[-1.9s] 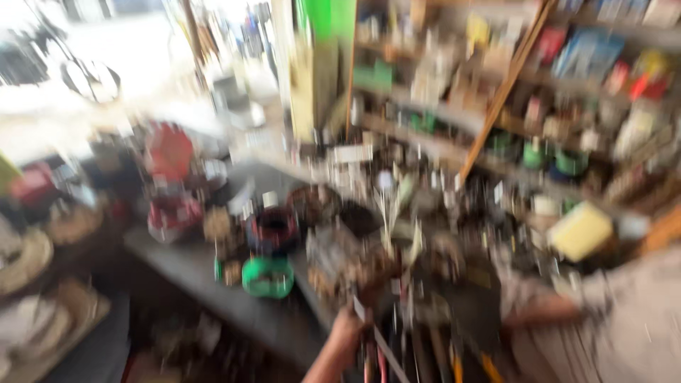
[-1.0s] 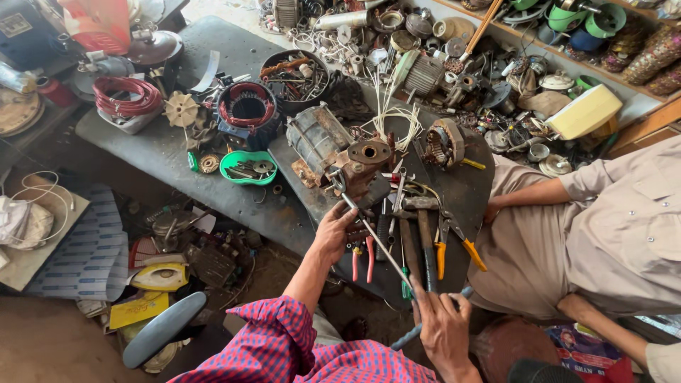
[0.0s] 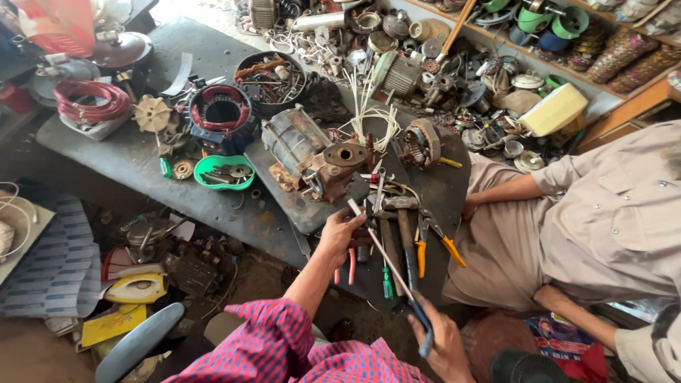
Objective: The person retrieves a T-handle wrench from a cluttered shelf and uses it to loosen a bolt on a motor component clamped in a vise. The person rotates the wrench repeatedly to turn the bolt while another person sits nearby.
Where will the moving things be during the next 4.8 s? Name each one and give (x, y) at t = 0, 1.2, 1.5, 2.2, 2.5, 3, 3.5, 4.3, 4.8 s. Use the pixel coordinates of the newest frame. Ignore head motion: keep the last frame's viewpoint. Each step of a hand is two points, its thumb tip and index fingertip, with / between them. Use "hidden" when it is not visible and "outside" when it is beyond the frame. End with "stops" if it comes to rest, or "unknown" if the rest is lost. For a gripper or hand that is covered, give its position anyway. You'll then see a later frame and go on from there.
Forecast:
T-handle socket wrench with blue grip: (392, 268) (372, 209) (396, 238) (400, 243) (402, 242) (402, 245) (405, 246) (402, 248) (406, 244)
left hand: (363, 215)/(363, 209) (366, 188)/(371, 185) stops

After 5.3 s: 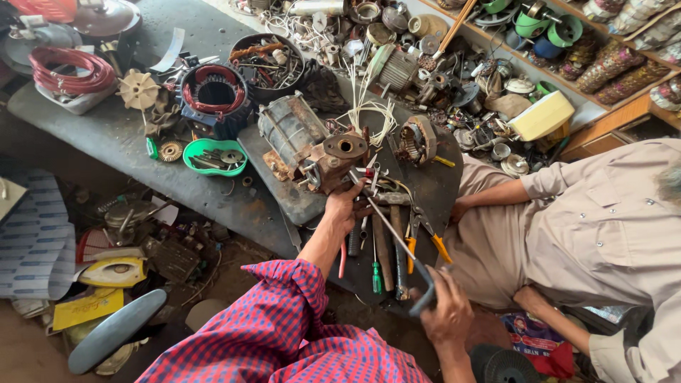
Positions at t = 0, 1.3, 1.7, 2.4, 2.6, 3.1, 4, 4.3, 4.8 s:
T-handle socket wrench with blue grip: (396, 236) (394, 236) (391, 239) (371, 248) (370, 247) (371, 246) (368, 252) stops
left hand: (359, 182)/(364, 181) (359, 182)/(363, 179) (365, 192)/(368, 186) (342, 206)/(342, 197) (341, 207)/(340, 195) (339, 206)/(338, 196) (342, 209)/(344, 202) stops
right hand: (418, 288)/(432, 268) (408, 286)/(429, 266) (420, 290)/(417, 281) (400, 293)/(401, 280) (399, 295)/(402, 280) (401, 287)/(403, 281) (412, 288)/(401, 296) (395, 308)/(419, 289) (417, 293)/(419, 290)

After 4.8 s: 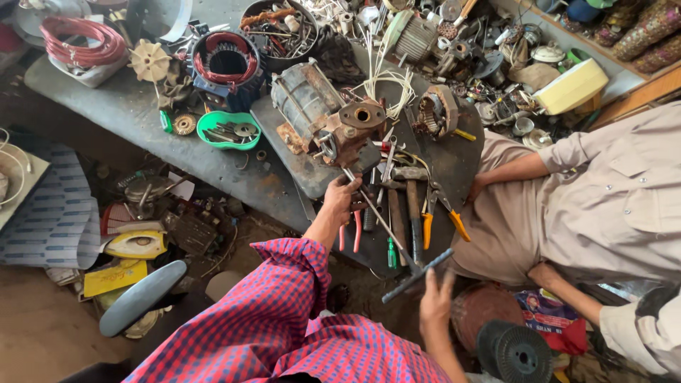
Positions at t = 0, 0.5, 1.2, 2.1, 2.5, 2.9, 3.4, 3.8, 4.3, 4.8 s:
left hand: (359, 179)/(360, 174) (359, 179)/(360, 175) (358, 178)/(359, 176) (358, 176)/(359, 173) (358, 174)/(357, 167) (355, 173)/(354, 167) (356, 173)/(348, 163) (355, 174)/(352, 166) stops
right hand: (434, 267)/(435, 265) (431, 248)/(403, 251) (431, 265)/(424, 270) (400, 277)/(417, 251) (423, 264)/(412, 258) (430, 259)/(415, 265) (399, 280)/(418, 259) (439, 264)/(419, 269) (431, 260)/(421, 265) (414, 269)/(424, 262)

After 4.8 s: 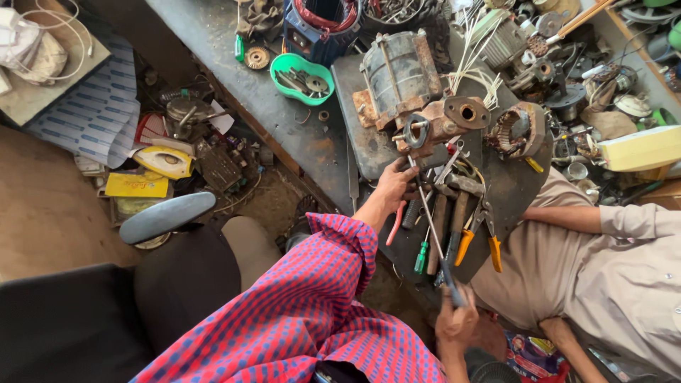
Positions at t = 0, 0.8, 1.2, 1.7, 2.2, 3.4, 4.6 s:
right hand: (448, 286)/(458, 282) (427, 282)/(446, 269) (457, 284)/(449, 281) (467, 277)/(443, 280) (438, 279)/(455, 269) (448, 279)/(450, 276) (457, 266)/(432, 266)

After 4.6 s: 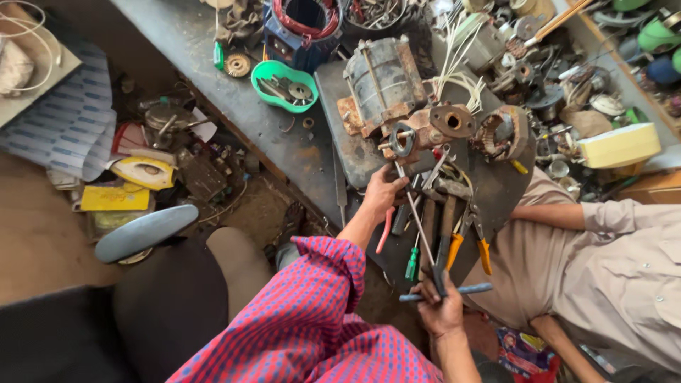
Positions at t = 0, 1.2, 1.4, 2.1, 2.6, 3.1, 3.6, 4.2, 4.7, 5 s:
T-handle socket wrench with blue grip: (421, 232) (424, 230) (424, 230) (420, 228) (423, 234) (419, 234) (423, 234) (421, 233) (422, 236) (426, 249)
left hand: (406, 177)/(404, 164) (406, 177)/(406, 163) (405, 180)/(404, 168) (407, 178)/(406, 167) (406, 178)/(406, 168) (402, 184)/(406, 173) (400, 181)/(406, 162) (400, 181)/(399, 161) (404, 182)/(402, 161) (406, 195)/(409, 174)
right hand: (447, 269)/(422, 270) (455, 265)/(429, 266) (453, 273)/(431, 269) (455, 291)/(462, 286) (445, 274)/(423, 274) (435, 283)/(434, 280) (435, 283)/(445, 271) (435, 260)/(442, 243) (439, 275)/(425, 276) (437, 301)/(436, 293)

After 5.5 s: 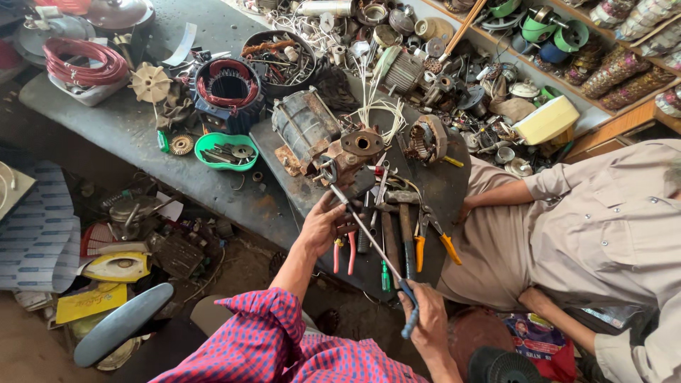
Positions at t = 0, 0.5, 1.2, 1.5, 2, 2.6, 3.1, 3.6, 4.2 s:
right hand: (400, 294)/(406, 282) (392, 295)/(402, 278) (410, 291)/(397, 295) (404, 300)/(400, 292) (405, 293)/(408, 272) (390, 295)/(392, 287) (400, 302)/(395, 298) (398, 292)/(405, 272) (398, 287)/(396, 289)

